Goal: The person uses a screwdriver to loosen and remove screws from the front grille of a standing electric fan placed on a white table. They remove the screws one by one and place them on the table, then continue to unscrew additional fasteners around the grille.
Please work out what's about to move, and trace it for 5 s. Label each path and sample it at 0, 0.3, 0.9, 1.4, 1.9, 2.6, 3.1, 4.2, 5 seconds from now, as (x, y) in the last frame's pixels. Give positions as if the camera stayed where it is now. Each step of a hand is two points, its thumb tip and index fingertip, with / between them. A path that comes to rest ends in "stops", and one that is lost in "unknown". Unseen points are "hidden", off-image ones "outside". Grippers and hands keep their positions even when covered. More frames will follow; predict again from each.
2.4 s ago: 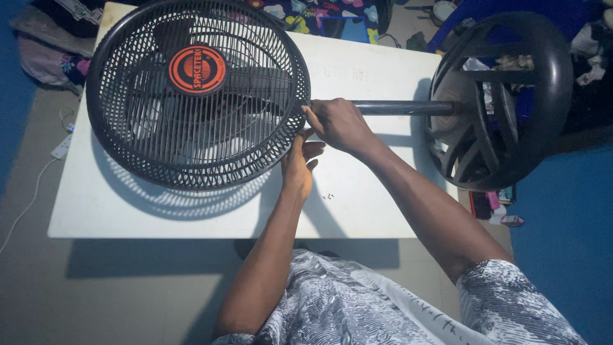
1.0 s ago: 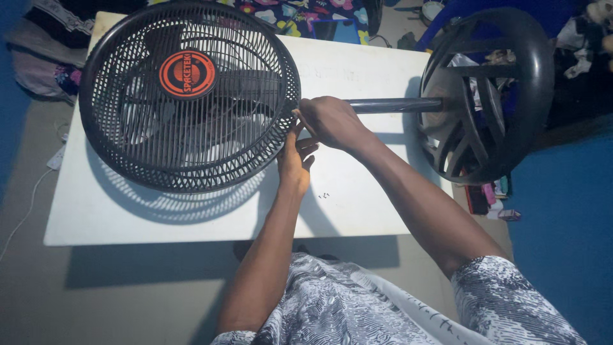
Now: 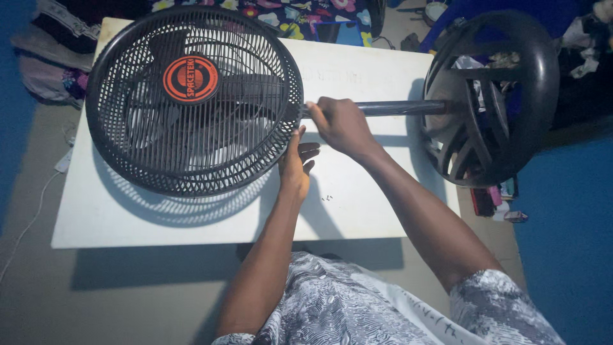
small yellow-handled screwdriver: (306, 106) (347, 123) (374, 156) (357, 173) (353, 178) (366, 179) (376, 181) (376, 181) hidden
left hand: (295, 134)/(305, 129) (296, 135)/(302, 133) (319, 144)/(321, 145) (317, 149)/(318, 152) (317, 150)/(317, 153) (313, 149)/(315, 150) (307, 148)/(310, 150) (310, 148)/(313, 151) (317, 157)/(319, 159)
right hand: (309, 105)/(320, 120) (341, 121)/(347, 130) (359, 163)/(360, 164) (339, 183)/(341, 180) (339, 189)/(340, 184) (321, 129)/(317, 135) (313, 112)/(310, 126) (314, 112)/(308, 125) (326, 190)/(327, 188)

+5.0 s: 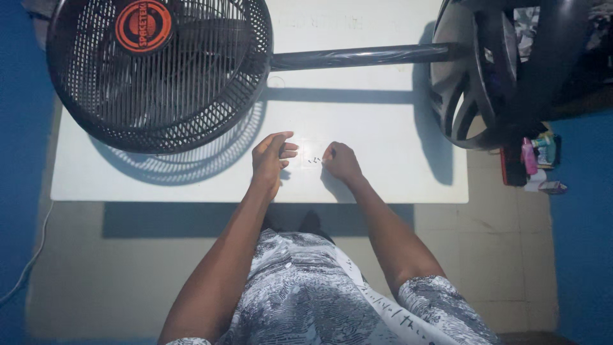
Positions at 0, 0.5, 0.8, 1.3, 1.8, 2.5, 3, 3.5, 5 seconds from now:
small yellow-handled screwdriver: hidden hidden hidden hidden hidden hidden (340, 161) (335, 147) (69, 148)
tiny dark screw: hidden hidden hidden (318, 160) (317, 159) (327, 152) (310, 151) hidden (93, 133)
left hand: (283, 136)/(293, 135) (289, 138)/(297, 135) (293, 138)/(299, 136) (298, 140)/(304, 137) (304, 146)/(307, 141) (326, 154)/(324, 152) (311, 151)/(309, 151) (293, 151)/(292, 149) (84, 131)/(110, 137)
right hand: (326, 160)/(329, 157) (324, 156)/(326, 157) (323, 160)/(326, 160) (319, 160)/(324, 158) (321, 155)/(322, 157) (328, 159)/(327, 158) (338, 166)/(342, 159) (338, 152)/(341, 152) (90, 138)/(102, 135)

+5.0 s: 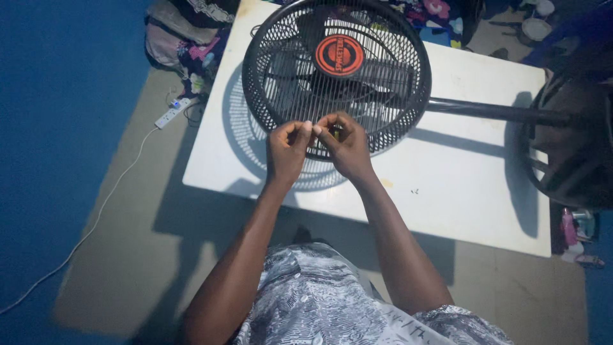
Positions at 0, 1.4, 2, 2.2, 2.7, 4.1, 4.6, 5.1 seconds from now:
small yellow-handled screwdriver: (336, 134) (304, 124) (306, 130) (299, 133) (275, 126) (270, 119) hidden hidden
tiny dark screw: (313, 127) hidden hidden hidden hidden hidden (270, 115) (277, 117)
left hand: (309, 123)/(313, 133) (234, 94)/(238, 98) (255, 100)/(246, 107) (258, 98)/(250, 107) (270, 95)/(260, 107) (269, 117)/(261, 108) (270, 115)/(263, 111) (275, 114)/(277, 118)
right hand: (316, 130)/(321, 130) (288, 113)/(292, 111) (293, 118)/(298, 116) (288, 119)/(291, 119) (268, 115)/(272, 115) (267, 116)/(269, 111) (270, 115)/(273, 111) (278, 118)/(282, 120)

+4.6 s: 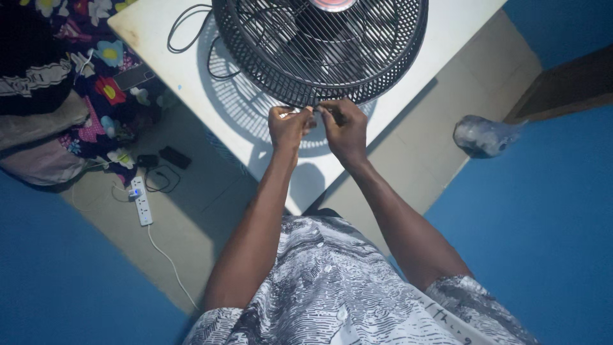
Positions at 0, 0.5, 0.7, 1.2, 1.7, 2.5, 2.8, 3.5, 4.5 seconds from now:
small yellow-handled screwdriver: hidden hidden hidden hidden (325, 113) (311, 113) (312, 113) (311, 113) (354, 128)
tiny dark screw: (315, 109) (328, 107) (327, 108) (325, 109) (307, 110) hidden hidden hidden hidden
left hand: (309, 109)/(294, 109) (325, 106)/(326, 107) (324, 106)/(326, 107) (321, 107)/(324, 109) (303, 110)/(304, 117) stops
right hand: (322, 111)/(322, 105) (332, 108)/(333, 106) (332, 109)/(333, 105) (330, 110)/(330, 108) (323, 114)/(325, 110) (320, 120)/(313, 114) (318, 121)/(311, 116) (318, 120)/(312, 113) (339, 120)/(347, 123)

